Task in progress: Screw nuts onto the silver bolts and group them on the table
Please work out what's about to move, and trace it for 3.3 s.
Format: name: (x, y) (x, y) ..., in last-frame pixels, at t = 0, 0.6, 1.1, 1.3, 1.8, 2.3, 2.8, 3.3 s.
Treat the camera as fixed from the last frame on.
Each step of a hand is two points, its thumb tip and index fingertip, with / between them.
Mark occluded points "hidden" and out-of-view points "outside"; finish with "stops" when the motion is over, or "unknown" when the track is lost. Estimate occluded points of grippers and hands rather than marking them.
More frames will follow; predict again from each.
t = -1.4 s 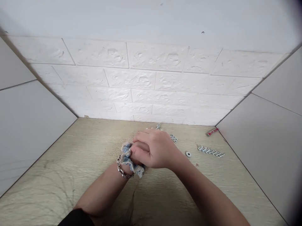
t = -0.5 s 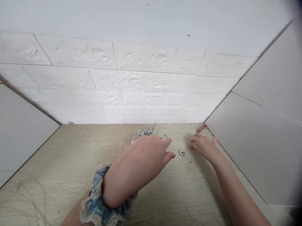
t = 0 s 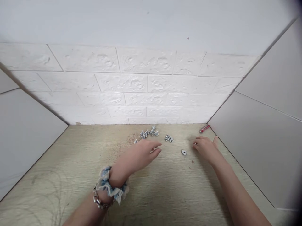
flat silver washer: (184, 152) (184, 152) (184, 152) (184, 152) (183, 152) (182, 151) (182, 150) (163, 158)
left hand: (162, 148)/(164, 145) (165, 159)/(166, 155) (162, 158)/(163, 155) (162, 159)/(164, 156) (163, 160)/(165, 157) (162, 160)/(165, 158) (162, 161)/(166, 158) (163, 163)/(165, 165)
right hand: (195, 143)/(195, 149) (168, 157)/(168, 157) (184, 158)/(182, 154) (186, 158)/(181, 154) (186, 154)/(181, 154) (185, 153)/(182, 154) (184, 151)/(180, 151) (164, 161)/(159, 157)

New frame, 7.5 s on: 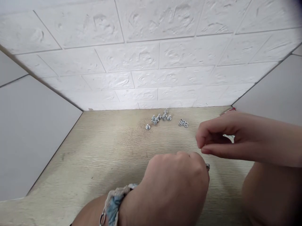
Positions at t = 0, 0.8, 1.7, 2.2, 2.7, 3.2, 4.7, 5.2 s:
silver bolt: (208, 166) (214, 170) (217, 173) (211, 172) hidden hidden hidden hidden
left hand: (205, 169)/(195, 184) (220, 179)/(212, 188) (213, 180)/(211, 189) (208, 179)/(206, 192) (208, 180)/(205, 194) (201, 182)/(200, 204) (204, 192)/(204, 207) (208, 190)/(206, 214)
right hand: (204, 149)/(212, 152) (213, 159)/(218, 165) unknown

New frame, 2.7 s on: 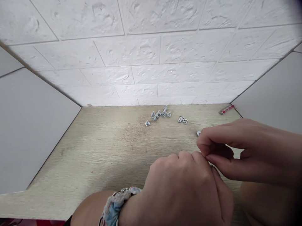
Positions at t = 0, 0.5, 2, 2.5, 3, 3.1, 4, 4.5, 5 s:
silver bolt: hidden hidden hidden hidden hidden (190, 157) (160, 140) stops
small silver hex nut: hidden hidden hidden hidden hidden hidden (185, 125) (184, 127) (165, 141)
left hand: (208, 172)/(204, 186) (200, 175)/(199, 195) (203, 184)/(202, 199) (206, 183)/(204, 204) (202, 178)/(193, 184) (192, 164)/(189, 170) (166, 141)/(165, 145) (165, 140)/(162, 147) (163, 143)/(166, 148)
right hand: (210, 159)/(217, 165) (203, 156)/(205, 160) (191, 162)/(191, 168) (188, 162)/(189, 167) (181, 152)/(181, 156) (178, 148)/(177, 151) (187, 128)/(182, 126) (185, 129)/(184, 130) (167, 144)/(162, 141)

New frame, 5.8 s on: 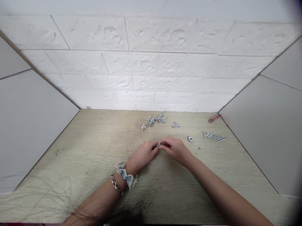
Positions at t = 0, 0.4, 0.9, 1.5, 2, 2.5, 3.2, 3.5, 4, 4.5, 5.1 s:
silver bolt: (157, 146) (159, 148) (161, 151) (155, 143) (156, 145) (156, 145) (156, 145) (156, 145) (157, 146) (159, 145) (160, 146)
small silver hex nut: (160, 144) (161, 147) (163, 150) (157, 142) (158, 144) (158, 145) (158, 145) (158, 144) (158, 146) (160, 144) (162, 146)
left hand: (160, 147)/(162, 152) (165, 154)/(166, 160) (165, 152)/(165, 154) (158, 145)/(160, 146) (157, 147)/(161, 146) (158, 147)/(161, 147) (158, 147)/(162, 145) (158, 147)/(162, 144) (160, 148)/(163, 146) (160, 149)/(163, 148) (160, 151)/(162, 149)
right hand: (160, 146)/(160, 146) (161, 147)/(163, 147) (158, 156)/(153, 138) (160, 145)/(155, 139) (161, 147)/(158, 145) (162, 143)/(166, 150) (161, 144)/(161, 145) (160, 145)/(158, 146) (160, 144)/(161, 148) (159, 146)/(160, 150) (160, 148)/(162, 151)

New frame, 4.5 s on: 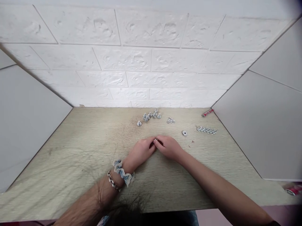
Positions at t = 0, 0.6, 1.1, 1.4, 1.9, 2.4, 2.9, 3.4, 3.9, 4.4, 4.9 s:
left hand: (155, 144)/(159, 143) (156, 146)/(158, 144) (155, 145)/(159, 142) (155, 145)/(160, 142) (154, 146)/(158, 142) (154, 146)/(158, 143) (154, 145)/(159, 139) (155, 145)/(160, 140) (155, 144)/(157, 134) (156, 146)/(159, 139) (156, 144)/(157, 135)

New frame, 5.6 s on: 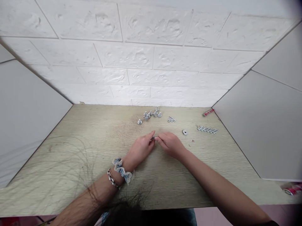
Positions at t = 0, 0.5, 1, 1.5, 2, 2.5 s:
left hand: (153, 141)/(156, 131) (155, 142)/(160, 134) (155, 144)/(159, 139) (155, 143)/(159, 138) (155, 141)/(157, 133) (152, 139)/(155, 130)
right hand: (156, 139)/(158, 142) (157, 140)/(157, 139) (156, 142)/(156, 141) (155, 141)/(156, 141) (158, 137)/(160, 143) (158, 138)/(152, 137)

